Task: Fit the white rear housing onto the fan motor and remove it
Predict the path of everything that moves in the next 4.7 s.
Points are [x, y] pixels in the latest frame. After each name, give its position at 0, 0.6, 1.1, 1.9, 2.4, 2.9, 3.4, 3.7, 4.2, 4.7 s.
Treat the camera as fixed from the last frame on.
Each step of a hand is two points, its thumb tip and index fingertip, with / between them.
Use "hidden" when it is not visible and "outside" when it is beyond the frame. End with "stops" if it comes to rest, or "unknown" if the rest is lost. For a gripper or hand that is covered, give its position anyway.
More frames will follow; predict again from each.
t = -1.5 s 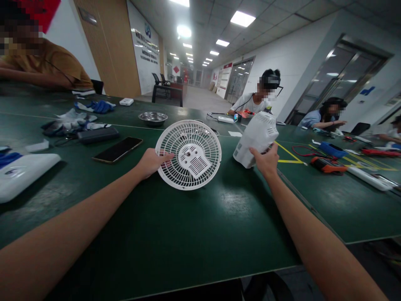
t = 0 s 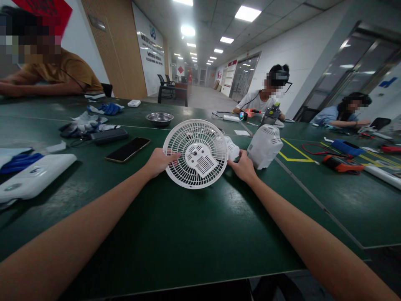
white fan grille with motor: [195, 154] [197, 154] [202, 153] [193, 174] [193, 174] [193, 175] [191, 178] [192, 180] [191, 186] [191, 186]
white vented rear housing: [231, 150] [226, 150] [226, 150] [226, 150] [226, 150] [225, 148] [204, 151] [203, 158] stops
left hand: [181, 155]/[179, 155] [181, 155]/[180, 155] [178, 147]/[181, 156] [179, 153]/[182, 156] [179, 153]/[182, 157] [179, 153]/[181, 157] [180, 152]/[181, 148] [190, 161]/[194, 151] [193, 176]/[195, 158] [193, 175]/[194, 159]
right hand: [226, 159]/[237, 152] [225, 155]/[222, 155] unknown

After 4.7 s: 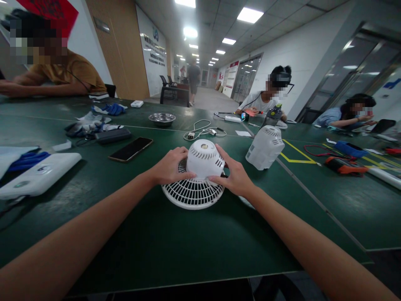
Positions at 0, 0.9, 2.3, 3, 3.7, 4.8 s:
white fan grille with motor: [193, 186] [197, 178] [197, 178] [197, 178] [196, 174] [201, 161]
white vented rear housing: [205, 161] [205, 162] [211, 159] [211, 159] [214, 153] [239, 148]
left hand: [195, 175]/[195, 159] [200, 183]/[201, 144] [177, 154]/[166, 162] [171, 161]/[169, 161] [180, 159]/[182, 154] [187, 155]/[184, 157]
right hand: [209, 179]/[215, 144] [214, 183]/[212, 149] [232, 165]/[239, 162] [229, 161]/[236, 161] [217, 173]/[229, 141] [233, 155]/[243, 141]

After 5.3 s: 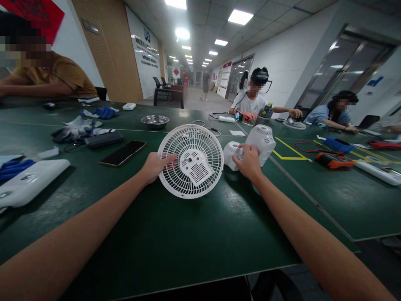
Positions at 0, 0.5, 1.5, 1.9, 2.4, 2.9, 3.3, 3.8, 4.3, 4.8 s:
stack of white housings: [261, 144] [259, 145] [262, 128] [246, 139] [264, 141] [265, 142] [264, 143] [259, 147] stops
white vented rear housing: hidden hidden hidden hidden hidden hidden hidden [276, 128] [229, 145] [227, 153]
right hand: [234, 156]/[238, 146] [260, 142]/[266, 135] [248, 141]/[271, 135] [238, 149]/[256, 140] [257, 147]/[275, 142] [264, 143]/[280, 137] [265, 141]/[281, 135] [265, 140]/[286, 133] [227, 155]/[239, 143] [224, 164]/[233, 159]

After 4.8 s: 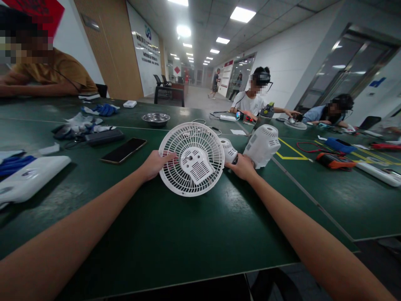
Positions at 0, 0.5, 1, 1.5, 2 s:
white fan grille with motor: [192, 159] [192, 159] [192, 162] [197, 153] [191, 169]
left hand: [177, 155]/[177, 156] [177, 155]/[177, 156] [177, 155]/[176, 157] [171, 144]/[176, 150] [168, 144]/[177, 153]
right hand: [225, 162]/[234, 158] [224, 153]/[226, 158] [210, 160]/[202, 168] unknown

